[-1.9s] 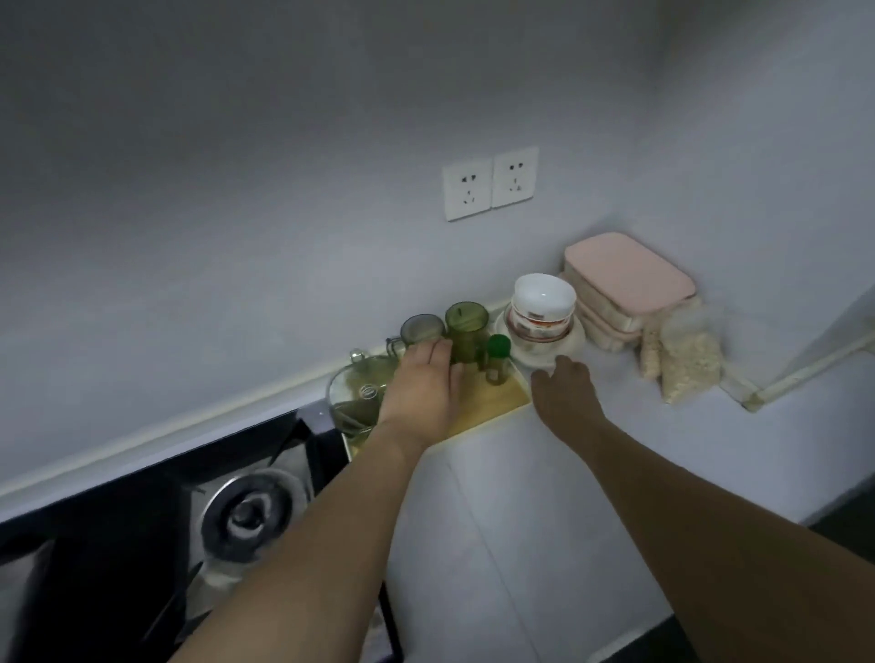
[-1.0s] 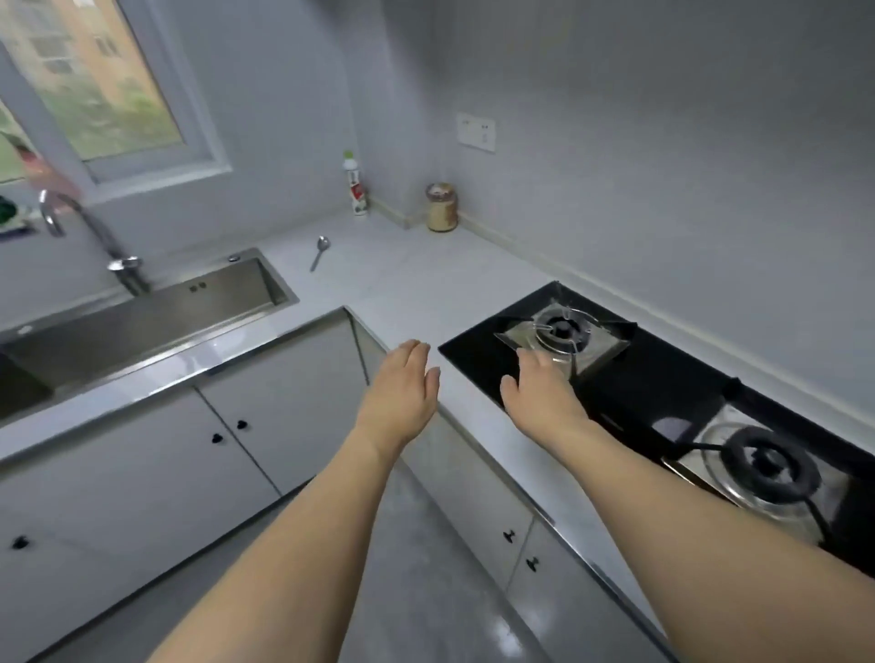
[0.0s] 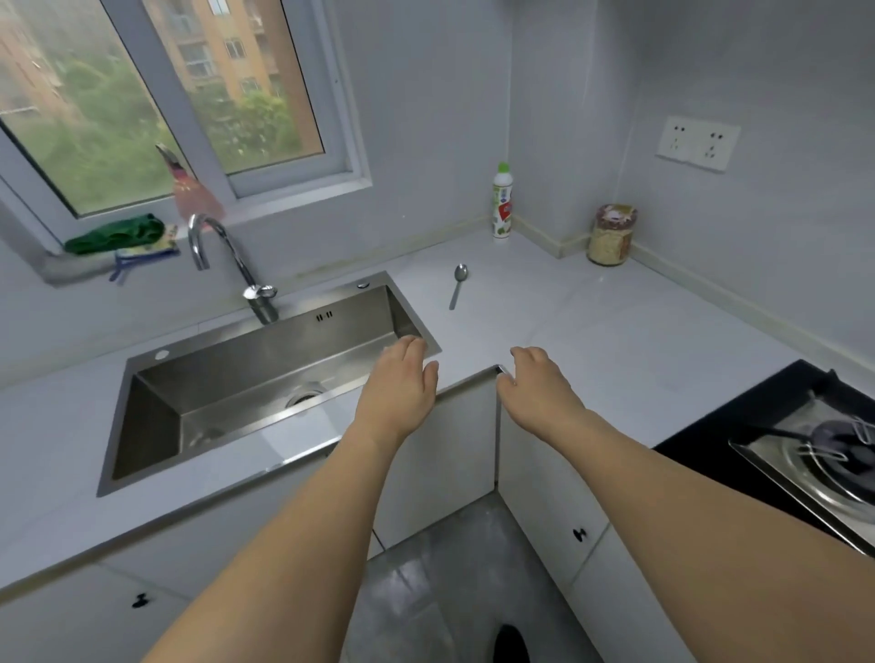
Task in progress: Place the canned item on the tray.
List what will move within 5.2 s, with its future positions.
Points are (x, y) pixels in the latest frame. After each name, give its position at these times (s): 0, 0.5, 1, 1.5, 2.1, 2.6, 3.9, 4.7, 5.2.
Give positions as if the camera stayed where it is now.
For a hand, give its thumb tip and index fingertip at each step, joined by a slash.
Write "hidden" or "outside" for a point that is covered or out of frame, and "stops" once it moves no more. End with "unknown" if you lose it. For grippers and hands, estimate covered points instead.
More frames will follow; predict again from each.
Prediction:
oat jar with cartoon dog lid: (611, 235) (611, 235) (611, 235) (611, 235) (611, 235) (613, 236) (659, 239) outside hidden
left hand: (429, 362)/(421, 345) (442, 270)/(432, 259) (463, 225)/(456, 215) (482, 196)/(478, 189) (581, 219)/(580, 206) (599, 237)/(607, 219) (633, 234)/(651, 218) outside unknown
right hand: (507, 370)/(514, 350) (514, 279)/(522, 269) (523, 233)/(533, 226) (537, 203)/(549, 199) (611, 237)/(636, 229) (602, 245)/(619, 233) (635, 251)/(661, 240) outside unknown

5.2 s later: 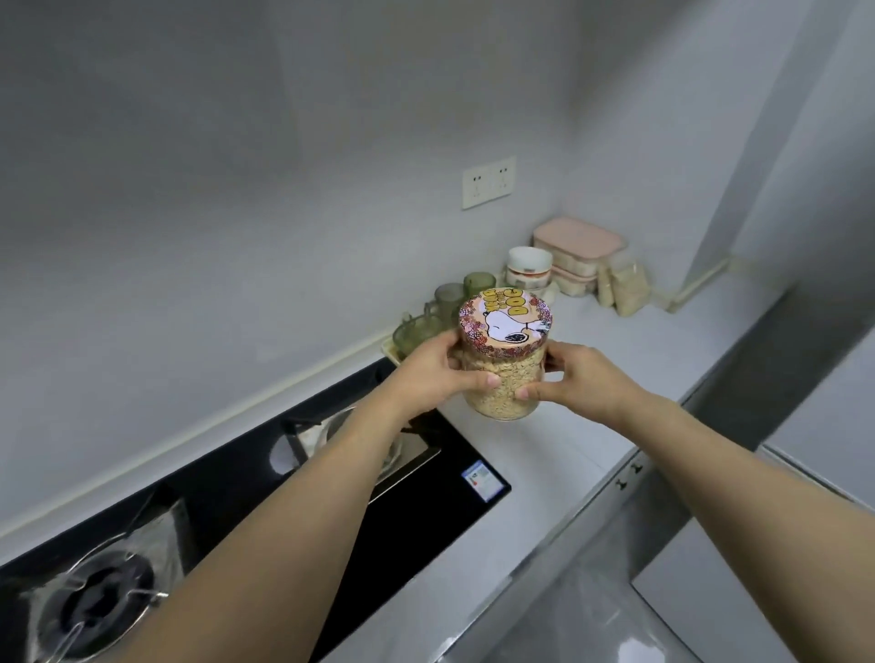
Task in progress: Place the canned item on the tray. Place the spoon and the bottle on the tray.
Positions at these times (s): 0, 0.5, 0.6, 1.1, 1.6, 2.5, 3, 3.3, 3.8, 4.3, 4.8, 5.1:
oat jar with cartoon dog lid: (503, 353) (596, 299) (606, 289) (600, 285) (592, 297) (586, 298) (586, 296) (586, 296) (586, 296) hidden hidden hidden
left hand: (503, 380)/(483, 336) (608, 313)/(586, 287) (618, 302)/(601, 277) (606, 296)/(593, 274) (593, 306)/(582, 282) (587, 301)/(576, 283) (582, 300)/(566, 284) (571, 305)/(550, 288) (467, 425)/(424, 410) outside unknown
right hand: (516, 396)/(519, 359) (615, 324)/(611, 299) (626, 312)/(621, 291) (621, 297)/(621, 280) (604, 305)/(609, 279) (596, 305)/(600, 281) (603, 303)/(609, 294) (601, 311)/(599, 293) (517, 416)/(491, 387) outside unknown

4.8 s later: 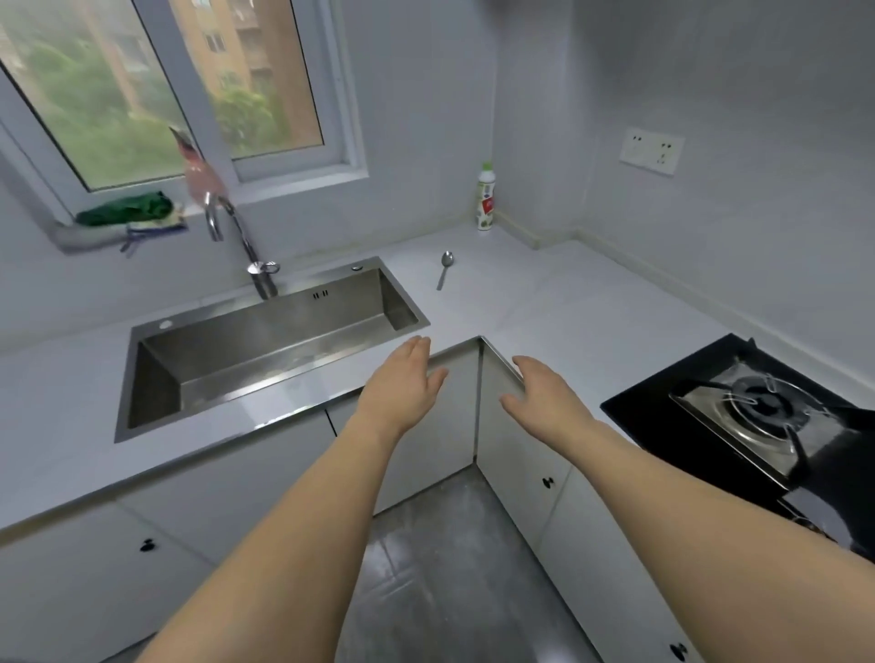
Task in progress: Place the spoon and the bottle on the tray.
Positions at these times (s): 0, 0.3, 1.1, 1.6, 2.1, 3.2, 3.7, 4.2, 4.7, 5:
metal spoon: (444, 269) (444, 269) (444, 269) (443, 271) (443, 274) (442, 245) (480, 243) (558, 272) (658, 324) (790, 419)
white bottle with green cap: (485, 197) (485, 197) (485, 197) (485, 197) (485, 197) (482, 189) (531, 204) (628, 250) (745, 320) outside
left hand: (441, 365)/(422, 336) (445, 322)/(430, 299) (448, 229)/(438, 227) (437, 256)/(435, 256) (444, 257)/(441, 255) (440, 226)/(440, 229) (476, 224)/(477, 228) (549, 253)/(551, 257) (647, 299)/(648, 303) (786, 392)/(786, 398)
right hand: (510, 394)/(511, 372) (497, 334)/(504, 318) (495, 236)/(506, 225) (480, 238)/(490, 233) (479, 230)/(488, 226) (469, 178)/(483, 177) (515, 190)/(531, 191) (608, 226)/(630, 231) (722, 283)/(758, 295) outside

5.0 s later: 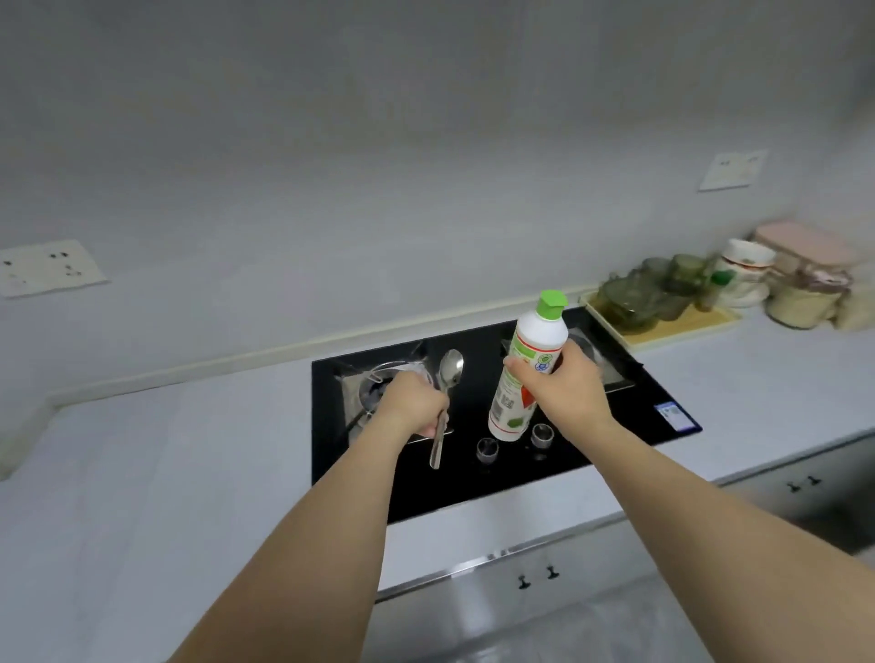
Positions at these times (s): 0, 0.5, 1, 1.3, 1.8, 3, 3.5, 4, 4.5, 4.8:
metal spoon: (444, 406) (709, 389) (702, 335) (725, 308) (740, 291) (709, 325) stops
white bottle with green cap: (529, 366) (839, 369) (819, 310) (837, 287) (862, 268) (804, 269) (797, 269) (806, 264) (828, 271) (828, 271)
left hand: (439, 404)/(443, 408) (719, 383)/(725, 392) (708, 325)/(704, 334) (725, 300)/(722, 306) (742, 284)/(737, 285) (712, 314)/(710, 314) (714, 316)/(711, 310) (735, 300)/(728, 297) (825, 253)/(809, 245) outside
right hand: (508, 359)/(530, 346) (832, 353)/(849, 351) (809, 297)/(825, 298) (830, 277)/(843, 276) (851, 262)/(860, 257) (791, 268)/(806, 258) (785, 270)/(800, 263) (807, 275)/(814, 272) outside outside

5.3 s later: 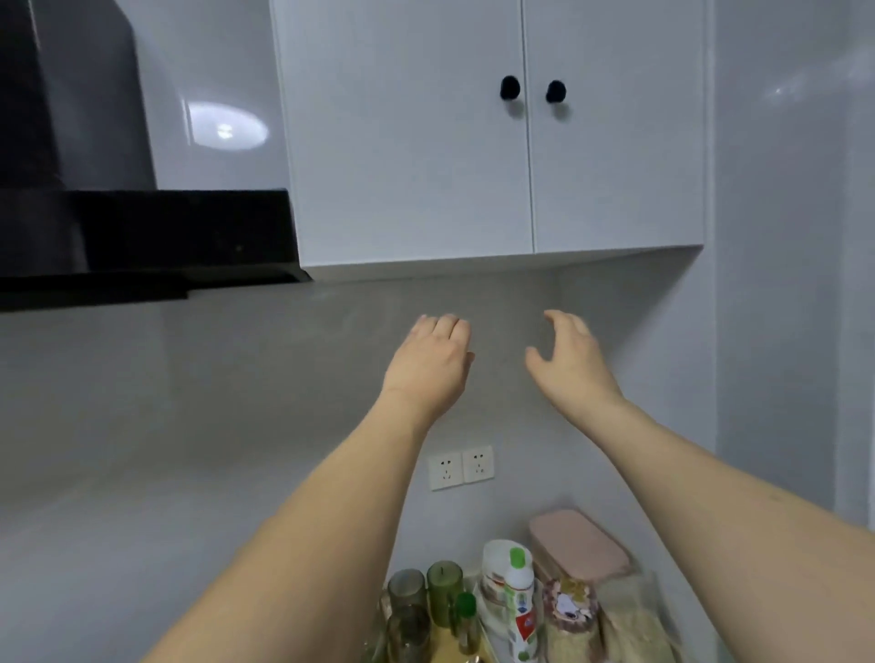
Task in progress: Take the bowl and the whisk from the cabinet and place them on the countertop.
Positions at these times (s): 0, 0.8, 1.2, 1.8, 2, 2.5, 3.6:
white cabinet door with black knob: (406, 109) (406, 109) outside outside outside outside outside
left hand: (469, 345)/(462, 324) (491, 130)/(496, 119) (493, 89)/(505, 87) (581, 29)/(531, 27) outside outside outside
right hand: (532, 346)/(549, 311) (533, 207)/(542, 185) (542, 191)/(539, 173) (554, 156)/(545, 162) (571, 145)/(554, 175) (509, 9)/(492, 4) (469, 100)/(457, 100)

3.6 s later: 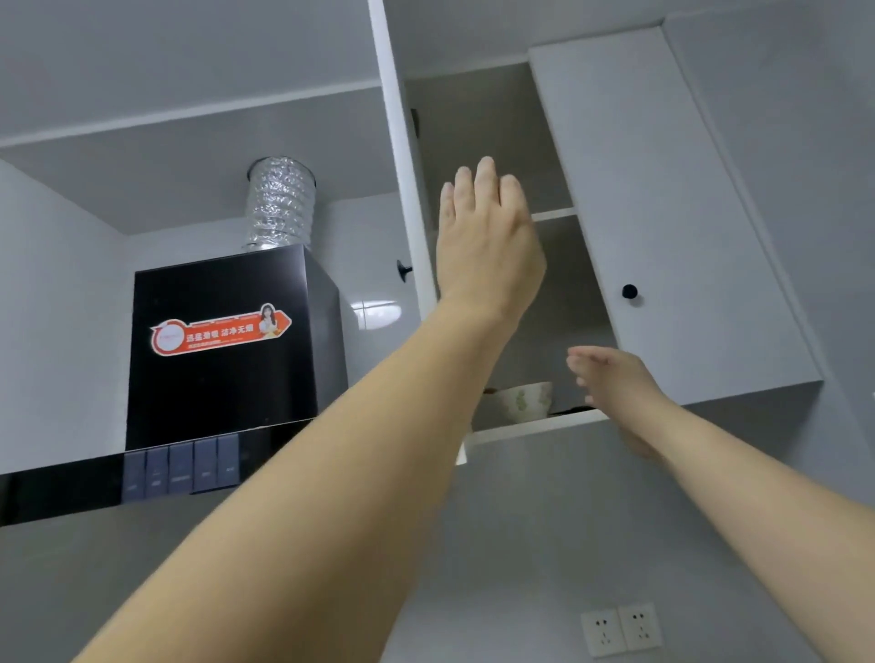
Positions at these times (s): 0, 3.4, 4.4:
white bowl with floral pattern: (514, 405) (597, 391) outside
whisk with orange handle: hidden (537, 359) outside
left hand: (503, 222)/(501, 189) (551, 368)/(561, 364) outside
right hand: (570, 360)/(561, 352) (646, 358)/(644, 354) outside

